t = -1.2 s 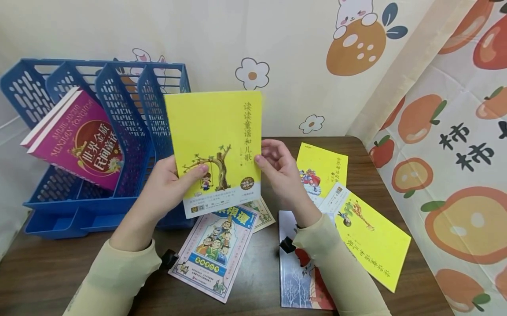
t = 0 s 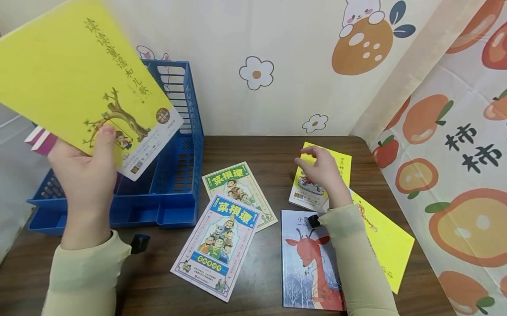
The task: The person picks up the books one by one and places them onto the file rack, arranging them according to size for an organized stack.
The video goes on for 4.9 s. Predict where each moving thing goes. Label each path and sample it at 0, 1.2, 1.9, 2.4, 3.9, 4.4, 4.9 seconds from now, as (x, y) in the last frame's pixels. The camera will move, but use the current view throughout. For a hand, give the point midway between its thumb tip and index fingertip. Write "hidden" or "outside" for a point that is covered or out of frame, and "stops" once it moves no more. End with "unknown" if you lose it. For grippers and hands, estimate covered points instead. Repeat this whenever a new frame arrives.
yellow book with tree and swing cover: (95, 90) (51, 100) (121, 124) (132, 131) (119, 139) stops
left hand: (96, 107) (30, 113) (128, 140) (136, 147) (112, 143) (94, 145) (134, 170)
right hand: (300, 156) (313, 166) stops

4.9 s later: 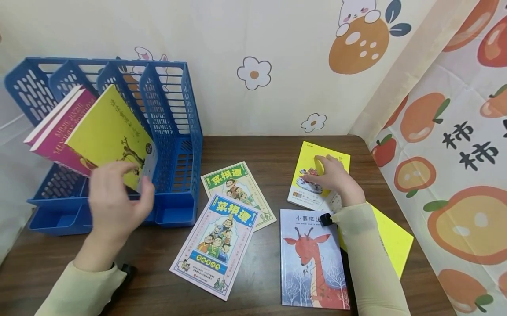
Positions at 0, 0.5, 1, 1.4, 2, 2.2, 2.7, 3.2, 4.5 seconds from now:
thick yellow book with red figure cover: (319, 175) (319, 175) (319, 175) (319, 175) (320, 176) (321, 175) (320, 176) (317, 169) (279, 141)
left hand: (133, 170) (156, 179) stops
right hand: (311, 167) (327, 166) (343, 176) (334, 172) (333, 170) (334, 169) (335, 167) (337, 145) (307, 123)

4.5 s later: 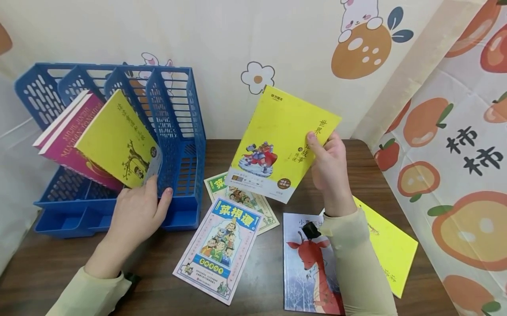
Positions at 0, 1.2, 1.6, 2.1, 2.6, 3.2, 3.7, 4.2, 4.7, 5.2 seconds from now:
thick yellow book with red figure cover: (283, 145) (257, 162) (248, 168) (237, 182) (232, 185) (196, 155) (113, 116) (70, 98) (58, 100) (96, 117)
left hand: (160, 184) (165, 184) (195, 175) (221, 189) (216, 190) (185, 164) (116, 132) (70, 122) (50, 123) (101, 133)
right hand: (311, 126) (284, 140) (277, 146) (264, 153) (257, 157) (259, 157) (264, 161) (291, 164) (322, 176) (335, 196)

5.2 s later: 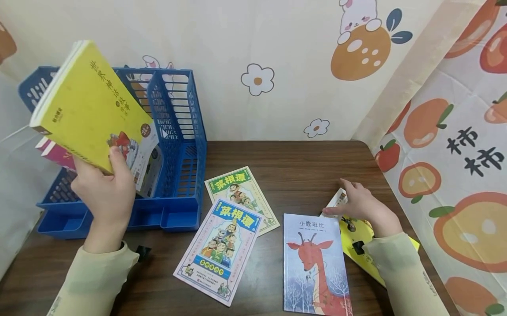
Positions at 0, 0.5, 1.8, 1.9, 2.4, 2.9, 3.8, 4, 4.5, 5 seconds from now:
thick yellow book with red figure cover: (97, 118) (92, 119) (134, 134) (135, 133) (135, 138) (133, 142) (136, 139) (137, 140) (127, 143) (127, 143)
left hand: (102, 135) (94, 136) (134, 151) (135, 152) (132, 153) (130, 155) (133, 155) (128, 157) (107, 162) (110, 166)
right hand: (336, 198) (345, 204) (348, 209) stops

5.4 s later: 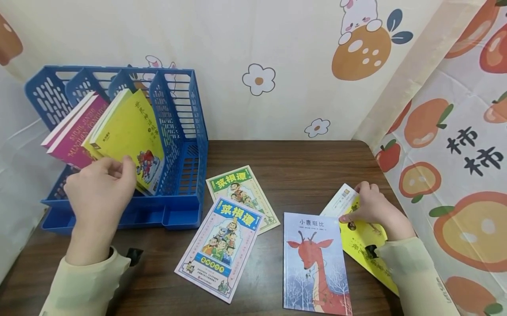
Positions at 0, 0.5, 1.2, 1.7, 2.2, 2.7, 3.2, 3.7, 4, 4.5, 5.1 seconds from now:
yellow book with giraffe cover: (371, 237) (371, 220) (329, 171) (281, 181) (268, 185) (256, 180) (234, 143) (236, 141) (248, 138) (257, 147) (238, 169)
left hand: (121, 164) (138, 169) (178, 170) (230, 179) (244, 193) (238, 187) (214, 165) (220, 167) (231, 172) (219, 168) (221, 175)
right hand: (353, 207) (360, 182) (332, 153) (271, 175) (249, 186) (253, 170) (282, 148) (269, 146) (279, 139) (284, 137) (265, 151)

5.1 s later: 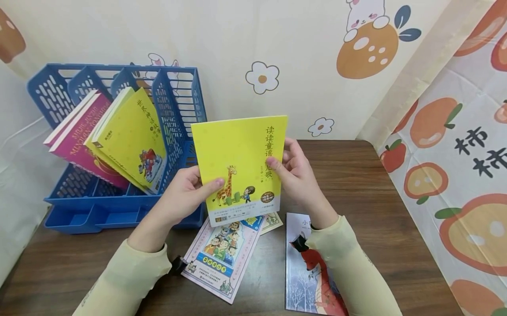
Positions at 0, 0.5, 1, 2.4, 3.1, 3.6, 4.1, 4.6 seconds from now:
yellow book with giraffe cover: (241, 169) (202, 144) (104, 97) (112, 114) (133, 129) (131, 136) (134, 135) (139, 139)
left hand: (223, 175) (189, 152) (105, 119) (118, 132) (140, 151) (136, 157) (134, 158) (143, 159)
right hand: (269, 150) (275, 155) (283, 163) (292, 185) (290, 188) (288, 189) stops

